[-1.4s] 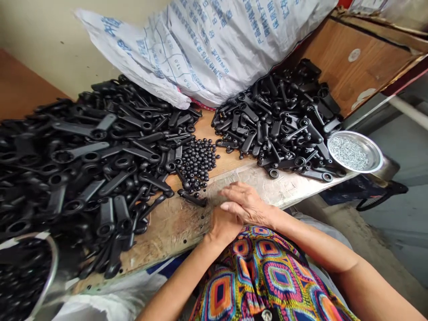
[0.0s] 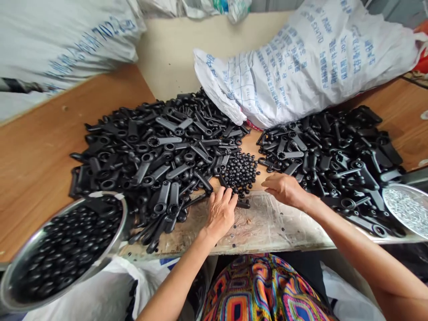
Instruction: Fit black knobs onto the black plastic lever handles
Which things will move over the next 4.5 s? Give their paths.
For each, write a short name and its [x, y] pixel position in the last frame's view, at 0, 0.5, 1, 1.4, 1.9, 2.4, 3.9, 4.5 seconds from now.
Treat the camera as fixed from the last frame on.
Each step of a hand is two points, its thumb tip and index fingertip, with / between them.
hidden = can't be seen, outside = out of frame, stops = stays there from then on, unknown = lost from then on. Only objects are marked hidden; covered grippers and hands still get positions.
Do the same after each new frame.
black plastic lever handle: [239, 203] [233, 207] [228, 209] [269, 220] [275, 221] [268, 220] [282, 211] [221, 210]
small black round knob: hidden hidden [254, 194] [282, 218] [279, 215] [271, 217] hidden hidden
left hand: [230, 206]/[238, 196] [231, 215]/[235, 205] [235, 217]/[237, 207] [266, 227]/[266, 229] [268, 226]/[269, 227] [258, 223]/[260, 212] unknown
right hand: [267, 189]/[264, 190] [254, 189]/[250, 191] [261, 197]/[253, 194] [286, 216]/[281, 215] [283, 213]/[279, 214] [276, 212]/[271, 217] [264, 189]/[253, 179] [265, 205]/[262, 207]

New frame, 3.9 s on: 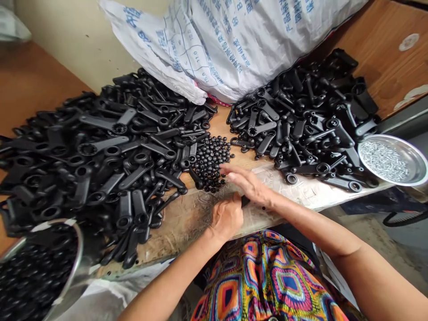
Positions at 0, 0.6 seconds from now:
black plastic lever handle: [243, 202] [185, 213]
right hand: [230, 176]/[219, 167] [241, 190]/[239, 193]

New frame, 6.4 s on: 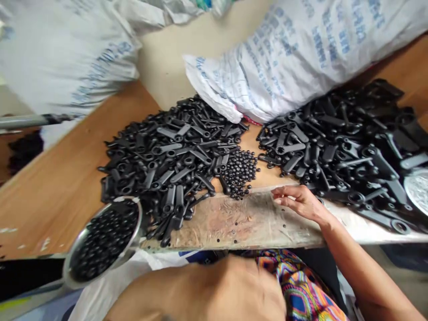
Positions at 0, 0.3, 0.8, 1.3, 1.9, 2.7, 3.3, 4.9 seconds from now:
black plastic lever handle: [199, 199] [200, 201] [202, 203] [255, 210] [276, 230] [256, 208] [259, 211] hidden
small black round knob: hidden hidden hidden [283, 206] [295, 212] [274, 209] [270, 210] hidden
left hand: [261, 305]/[267, 304] [206, 203]/[210, 200] [208, 204]/[211, 202] [254, 206]/[248, 198] [272, 240]/[285, 227] [264, 216]/[264, 217] [264, 213]/[264, 204] [268, 221]/[271, 221]
right hand: [279, 204]/[274, 200] [274, 193]/[272, 192] [262, 173]/[262, 172] [287, 208]/[280, 206] [301, 214]/[291, 209] [272, 215]/[271, 211] [268, 216]/[268, 209] [263, 212]/[258, 194]

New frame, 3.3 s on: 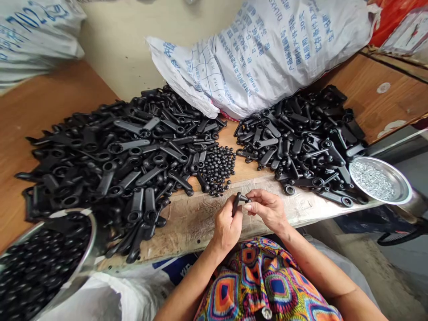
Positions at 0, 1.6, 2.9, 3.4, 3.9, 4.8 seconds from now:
black plastic lever handle: hidden hidden hidden [136, 244] [121, 251] [233, 201]
small black round knob: hidden hidden hidden hidden [230, 188] [248, 201]
left hand: [242, 206]/[242, 197] [247, 213]/[250, 213] [158, 218]/[157, 209] [139, 249]/[131, 242] [125, 262]/[127, 254] [236, 207]/[239, 202]
right hand: [246, 207]/[246, 201] [242, 205]/[236, 188] [245, 190]/[241, 188] [231, 185]/[231, 184] [229, 192]/[226, 190] [252, 203]/[248, 196]

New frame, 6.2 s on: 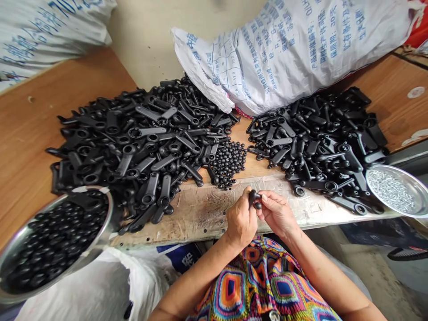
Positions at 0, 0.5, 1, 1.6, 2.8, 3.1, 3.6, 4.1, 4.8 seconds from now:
black plastic lever handle: [252, 199] [242, 185] [239, 186] [235, 188] [250, 186] [252, 187] [257, 191] [266, 172] [281, 140]
small black round knob: [257, 205] [248, 192] [245, 197] [244, 202] [260, 188] [261, 190] hidden hidden hidden
left hand: [250, 204]/[250, 189] [246, 189]/[246, 182] [244, 189]/[245, 187] [239, 192]/[237, 182] [251, 194]/[250, 180] [252, 195]/[253, 181] [250, 197]/[253, 184] unknown
right hand: [263, 199]/[259, 199] [251, 189]/[248, 188] [248, 202]/[242, 195] [244, 206]/[240, 202] [261, 189]/[257, 186] [262, 191]/[259, 187] [269, 185]/[265, 180] [249, 189]/[246, 171] [286, 143]/[283, 140]

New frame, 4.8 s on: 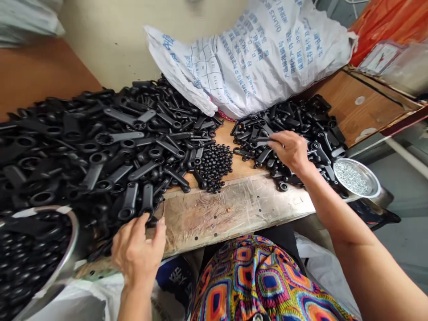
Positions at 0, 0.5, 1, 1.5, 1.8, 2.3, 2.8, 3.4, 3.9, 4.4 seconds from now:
black plastic lever handle: [265, 140] [254, 138] hidden hidden hidden [265, 136] stops
black plastic lever handle: hidden hidden [135, 231] [112, 248] [178, 219] [236, 202] [234, 203] [237, 205] [241, 205] hidden
small black round knob: hidden hidden hidden hidden [235, 185] [253, 198] [246, 196] [246, 199] [248, 200] hidden
left hand: [163, 221]/[151, 213] [148, 227]/[130, 217] [131, 247]/[127, 227] [117, 257]/[121, 240] [187, 223]/[187, 217] [242, 209]/[241, 211] [242, 208]/[243, 209] [240, 209]/[242, 203] [242, 210]/[240, 196] [242, 210]/[244, 205]
right hand: [269, 143]/[266, 140] [260, 142]/[258, 140] [233, 174]/[232, 172] unknown

